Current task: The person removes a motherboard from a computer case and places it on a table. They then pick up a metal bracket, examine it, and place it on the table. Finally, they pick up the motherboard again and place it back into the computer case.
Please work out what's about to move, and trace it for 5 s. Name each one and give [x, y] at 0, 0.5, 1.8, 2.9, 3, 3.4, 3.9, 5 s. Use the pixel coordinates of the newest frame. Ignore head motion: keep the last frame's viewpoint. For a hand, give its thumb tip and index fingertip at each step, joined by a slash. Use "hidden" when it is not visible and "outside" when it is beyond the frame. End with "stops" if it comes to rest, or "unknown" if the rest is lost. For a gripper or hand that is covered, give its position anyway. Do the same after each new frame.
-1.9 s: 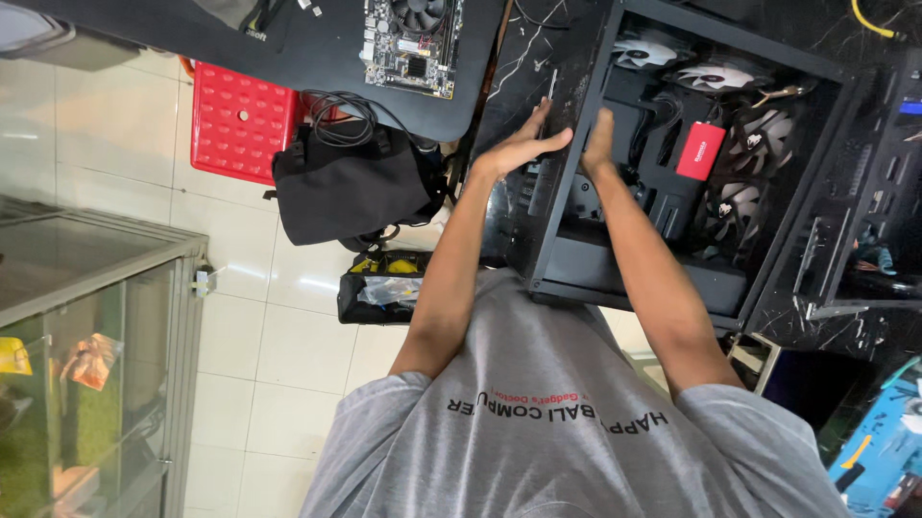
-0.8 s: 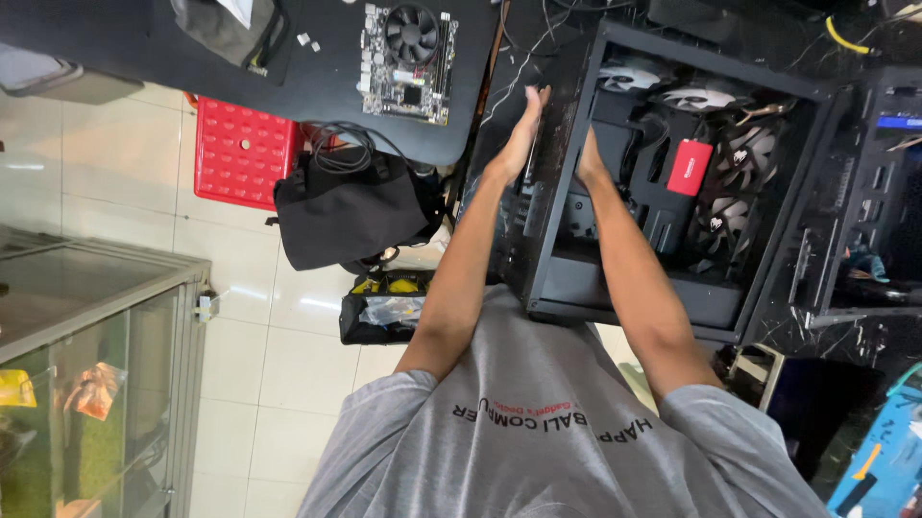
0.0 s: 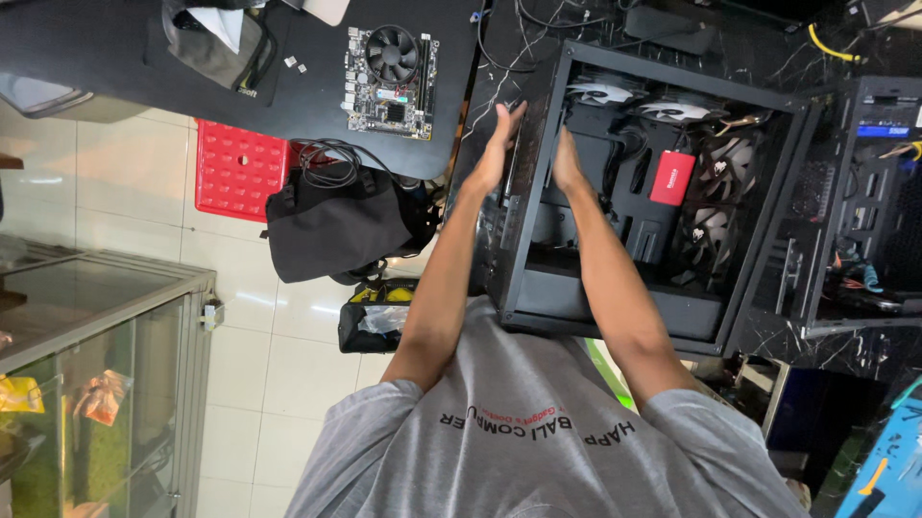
silver metal I/O shield bracket: [514, 155] hidden hidden hidden [540, 142] hidden hidden hidden
left hand: [502, 100]/[535, 95] [557, 127]/[535, 98] [546, 121]/[539, 107] [561, 121]/[533, 102] stops
right hand: [558, 113]/[547, 112] [558, 105]/[533, 109] [563, 90]/[524, 101] [561, 99]/[535, 114] [560, 98]/[535, 110] [561, 99]/[530, 116] [561, 94]/[530, 129] [562, 95]/[536, 114]

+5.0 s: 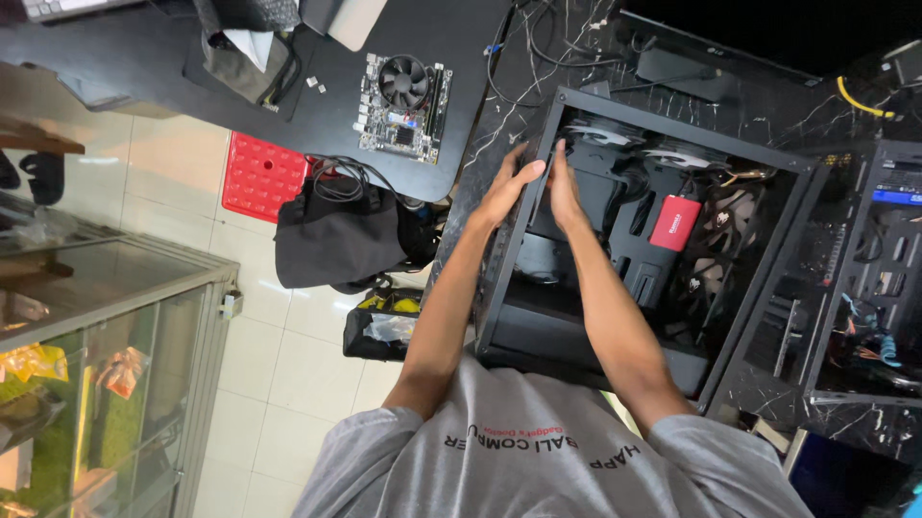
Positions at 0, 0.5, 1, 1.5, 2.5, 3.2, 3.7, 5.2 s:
left hand: [552, 164]/[530, 145] [555, 164]/[532, 140] [530, 164]/[518, 162] [522, 241]/[512, 214] [524, 247]/[517, 240] [524, 248]/[516, 246] [521, 260]/[511, 242] [525, 256]/[511, 234]
right hand: [559, 139]/[539, 152] [563, 135]/[535, 131] [568, 143]/[529, 144] [558, 178]/[524, 188] [554, 197]/[520, 203] [554, 197]/[519, 201] [555, 197]/[519, 203] [548, 192]/[513, 200]

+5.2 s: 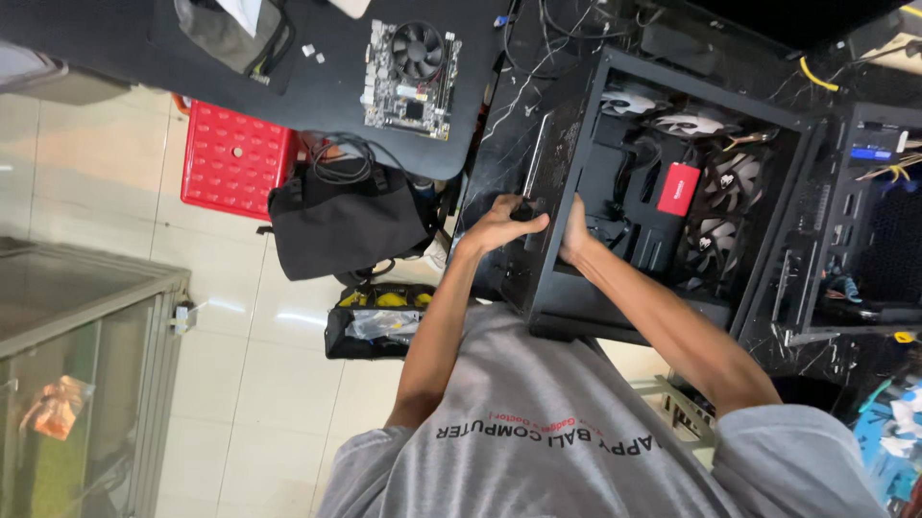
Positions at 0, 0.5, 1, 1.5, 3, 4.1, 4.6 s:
left hand: [558, 230]/[527, 213] [555, 233]/[531, 206] [557, 229]/[531, 200] [560, 238]/[528, 170] [569, 201]/[560, 115] stops
right hand: [580, 165]/[536, 176] [580, 161]/[532, 174] [577, 162]/[529, 176] [581, 157]/[533, 174] [596, 119]/[553, 117] [573, 131]/[545, 141] [572, 130]/[543, 153]

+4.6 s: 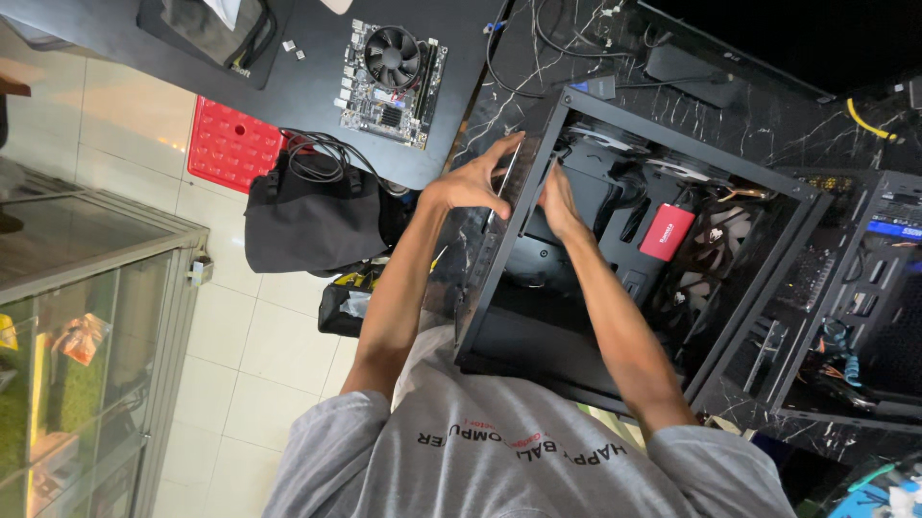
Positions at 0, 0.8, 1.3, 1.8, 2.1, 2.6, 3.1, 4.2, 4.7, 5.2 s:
left hand: [523, 232]/[535, 136] [521, 233]/[532, 135] [519, 232]/[531, 140] [525, 227]/[518, 149] [521, 242]/[511, 184] [522, 253]/[514, 189] [511, 255]/[498, 208] [514, 269]/[496, 219] [510, 198]/[505, 162] [490, 150]/[515, 155]
right hand: [544, 155]/[521, 171] [578, 134]/[529, 134] [570, 139]/[526, 143] [566, 176]/[518, 168] [560, 195]/[522, 182] [528, 201]/[517, 196] [504, 214]/[525, 218] [505, 232]/[494, 237] [546, 170]/[528, 167] [531, 168]/[565, 148]

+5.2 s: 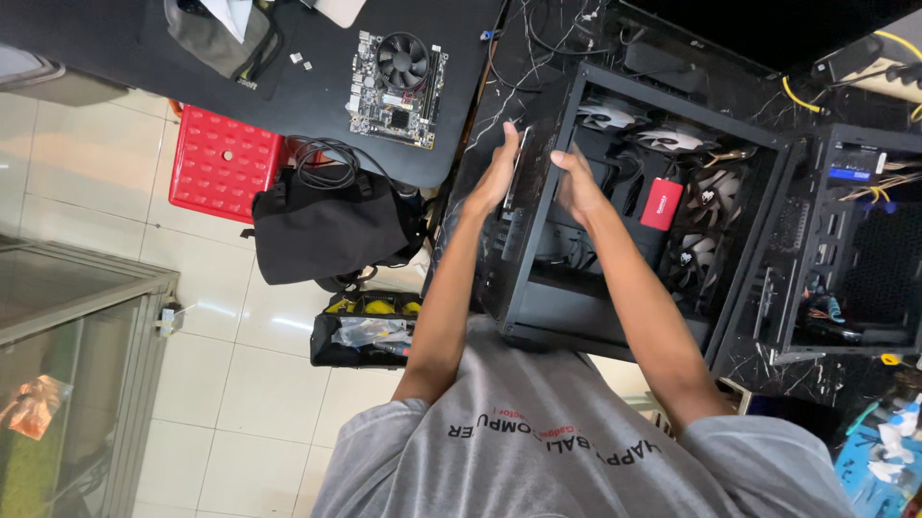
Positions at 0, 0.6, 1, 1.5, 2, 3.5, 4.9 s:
silver metal I/O shield bracket: [516, 165] [514, 166] [515, 165] [519, 160] [519, 159] [522, 155] [527, 147]
left hand: [514, 127]/[524, 142] [562, 149]/[535, 132] [561, 154]/[537, 129] [561, 152]/[536, 125] [557, 176]/[530, 137] [548, 181]/[511, 169] [544, 210]/[508, 194]
right hand: [546, 147]/[566, 135] [543, 147]/[558, 128] [543, 148]/[563, 126] [537, 157]/[544, 127] [544, 152]/[546, 122] [547, 155]/[520, 177] [536, 213]/[518, 193]

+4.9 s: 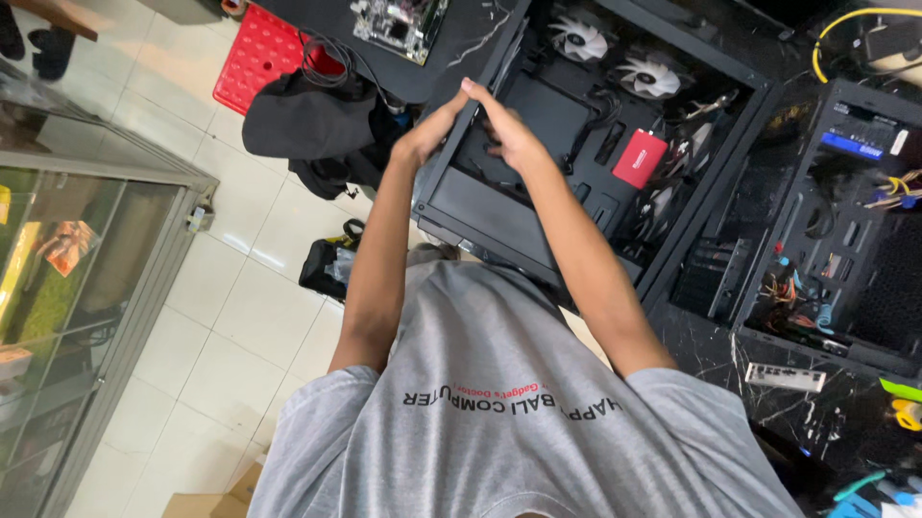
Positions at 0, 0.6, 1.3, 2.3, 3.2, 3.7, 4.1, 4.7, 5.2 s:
motherboard with CPU fan: [399, 20] [399, 20] [416, 5] [434, 39] [643, 119] [625, 140] [549, 149] [535, 157] [528, 148]
left hand: [470, 84]/[467, 97] [471, 89]/[479, 100] outside outside [596, 113]/[597, 74] [572, 108]/[573, 86] [524, 24]/[499, 24] [529, 57]/[489, 60] [525, 48]/[517, 64]
right hand: [465, 90]/[479, 101] [465, 91]/[480, 99] outside [443, 7]/[448, 1] [692, 115]/[675, 105] [705, 143]/[698, 136] [608, 144]/[616, 146] [587, 144]/[588, 139] [585, 130]/[594, 133]

